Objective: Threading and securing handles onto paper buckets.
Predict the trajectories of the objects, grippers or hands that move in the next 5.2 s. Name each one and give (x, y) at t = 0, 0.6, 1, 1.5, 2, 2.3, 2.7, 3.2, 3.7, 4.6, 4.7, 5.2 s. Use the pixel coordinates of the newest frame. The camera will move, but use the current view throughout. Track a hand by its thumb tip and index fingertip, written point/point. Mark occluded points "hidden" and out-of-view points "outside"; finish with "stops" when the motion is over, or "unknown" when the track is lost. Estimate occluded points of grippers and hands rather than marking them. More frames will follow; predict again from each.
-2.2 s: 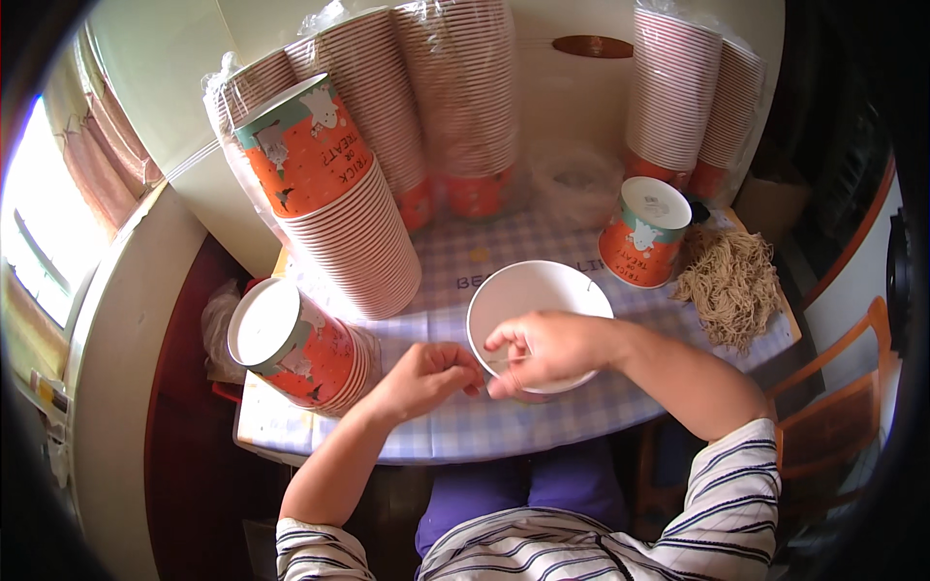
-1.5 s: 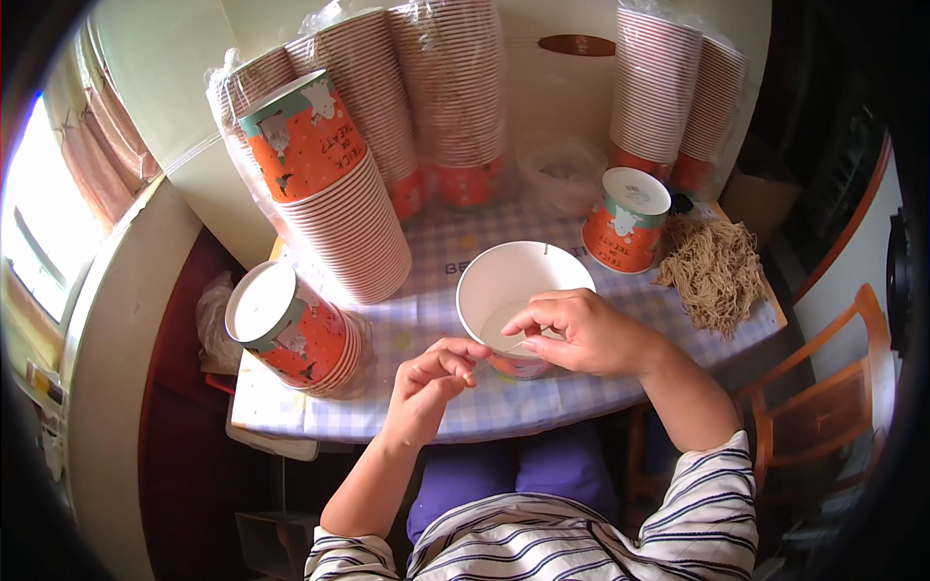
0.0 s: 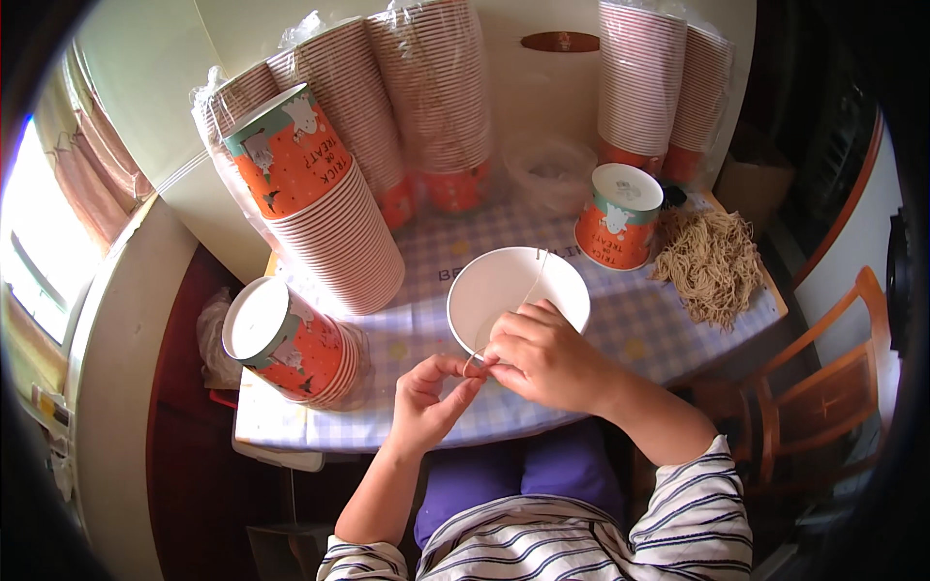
orange Halloween paper bucket: (517, 302) (517, 310) (509, 309) (484, 303) (489, 301) (502, 300) stops
twine handle string: (523, 295) (517, 317) (510, 316) (481, 305) (486, 309) (497, 311) (500, 308) stops
right hand: (497, 373)/(493, 362) (510, 392)/(507, 384) (491, 388)/(488, 374) (488, 382)/(481, 376) (498, 377)/(490, 374) (499, 378)/(493, 378) (498, 376)/(493, 380) (503, 370)/(495, 373) (506, 366)/(498, 365) (496, 378)/(496, 368) stops

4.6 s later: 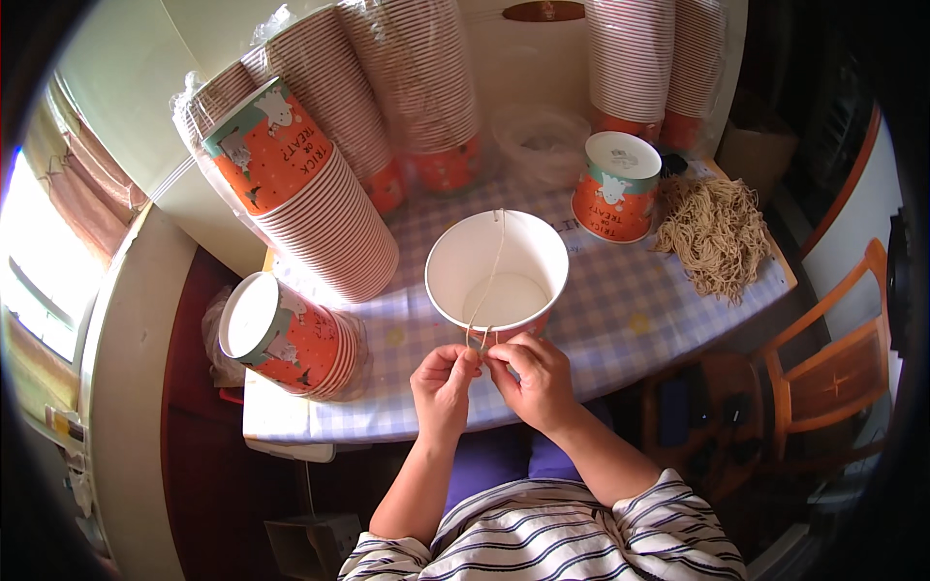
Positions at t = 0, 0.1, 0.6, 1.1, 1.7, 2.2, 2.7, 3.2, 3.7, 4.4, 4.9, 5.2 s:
twine handle string: (488, 283) (487, 283) (489, 283) (491, 283) (474, 288) (474, 288) (475, 288) (475, 292) (475, 292) (425, 311) stops
left hand: (466, 353)/(471, 350) (466, 352)/(471, 349) (487, 359)/(482, 353) (470, 355)/(472, 352) (474, 365)/(479, 338) (478, 364)/(479, 355) (475, 370)/(475, 363) (471, 374)/(477, 364) (473, 374)/(476, 365) (477, 369)/(479, 347) (492, 364)/(491, 353) (495, 363)/(494, 350)
right hand: (493, 362)/(492, 352) (494, 360)/(493, 350) (498, 361)/(499, 350) (503, 359)/(502, 350) (504, 358)/(503, 348) (505, 356)/(503, 346) (505, 352)/(503, 343) (489, 386)/(499, 366) (485, 366)/(490, 363) (502, 337)/(496, 333) (501, 349)/(496, 345) (500, 349)/(500, 344)

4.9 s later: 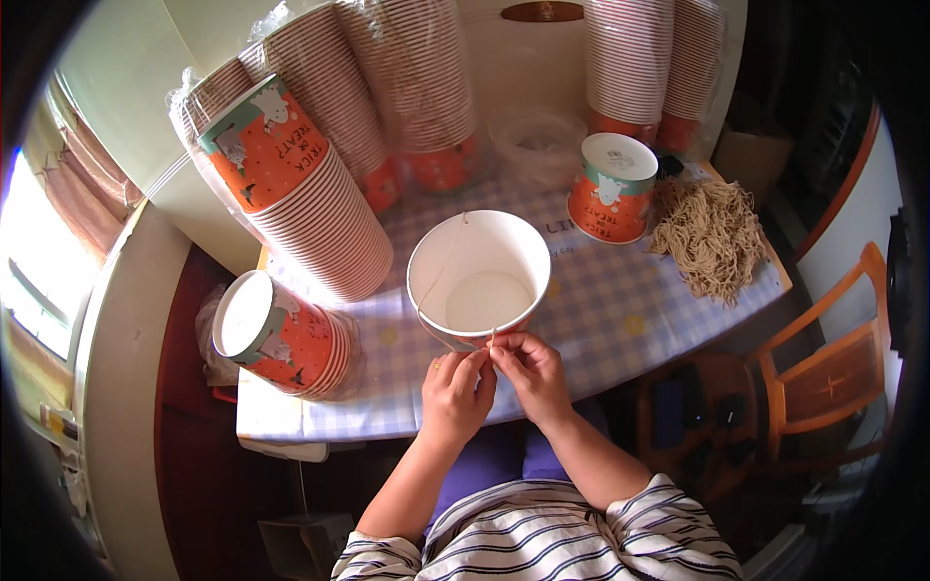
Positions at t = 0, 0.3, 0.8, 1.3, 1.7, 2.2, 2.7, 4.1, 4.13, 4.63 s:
twine handle string: (423, 315) (423, 314) (427, 314) (430, 312) (434, 313) (440, 312) (448, 345) hidden hidden hidden
left hand: (486, 364)/(486, 353) (489, 363)/(488, 350) (493, 370)/(493, 356) (490, 371)/(491, 359) (493, 374)/(494, 362) (493, 377)/(495, 365) (470, 381)/(475, 356) (485, 332)/(489, 311) (486, 331)/(489, 311) (482, 324)/(489, 313)
right hand: (495, 350)/(490, 346) (495, 350)/(494, 344) (493, 345)/(493, 342) (494, 332)/(493, 333) (493, 330)/(492, 333) (494, 326)/(491, 333) (512, 327)/(518, 328) (502, 330)/(511, 315) (499, 328)/(509, 315) (503, 329)/(509, 322)

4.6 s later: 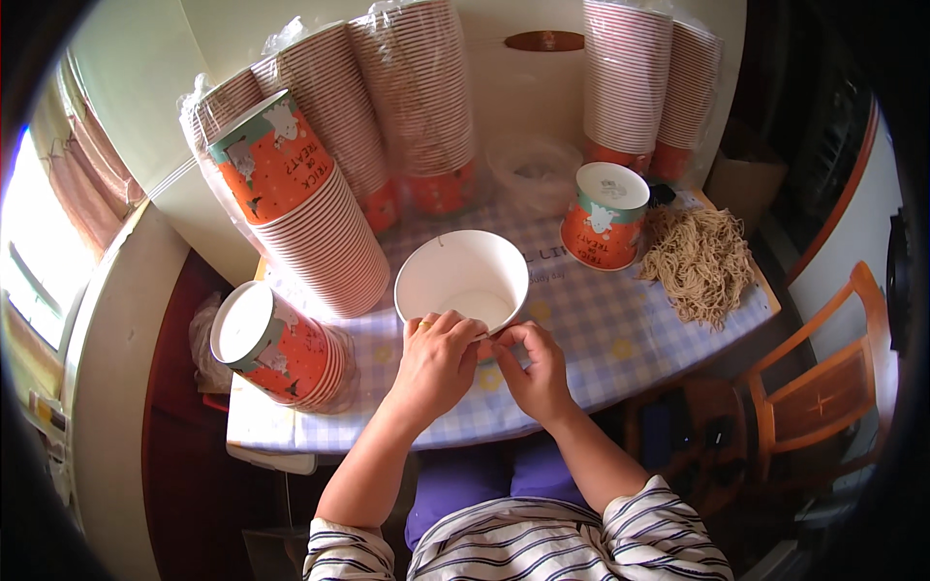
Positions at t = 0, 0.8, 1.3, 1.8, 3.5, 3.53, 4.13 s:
orange Halloween paper bucket: (462, 289) (464, 287) (467, 286) (466, 314) (436, 309) stops
left hand: (474, 344)/(482, 334) (488, 347)/(496, 319) (489, 347)/(495, 322) (392, 345)/(405, 327) (495, 339)/(484, 330) stops
right hand: (495, 350)/(501, 344) (491, 352)/(496, 344) (492, 352)/(495, 345) (541, 299)/(544, 285) (501, 332)/(497, 330) (500, 332)/(496, 330) (495, 335)/(494, 337)

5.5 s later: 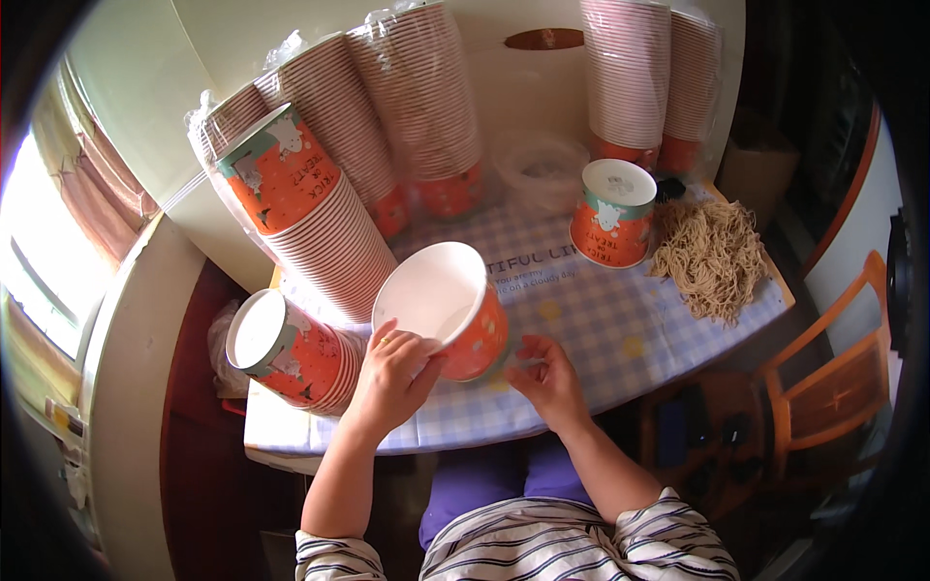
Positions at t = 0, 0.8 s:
orange Halloween paper bucket: (442, 312) (313, 257)
left hand: (436, 361)/(436, 349) (417, 371)/(407, 358)
right hand: (506, 372)/(524, 339) (440, 271)/(425, 254)

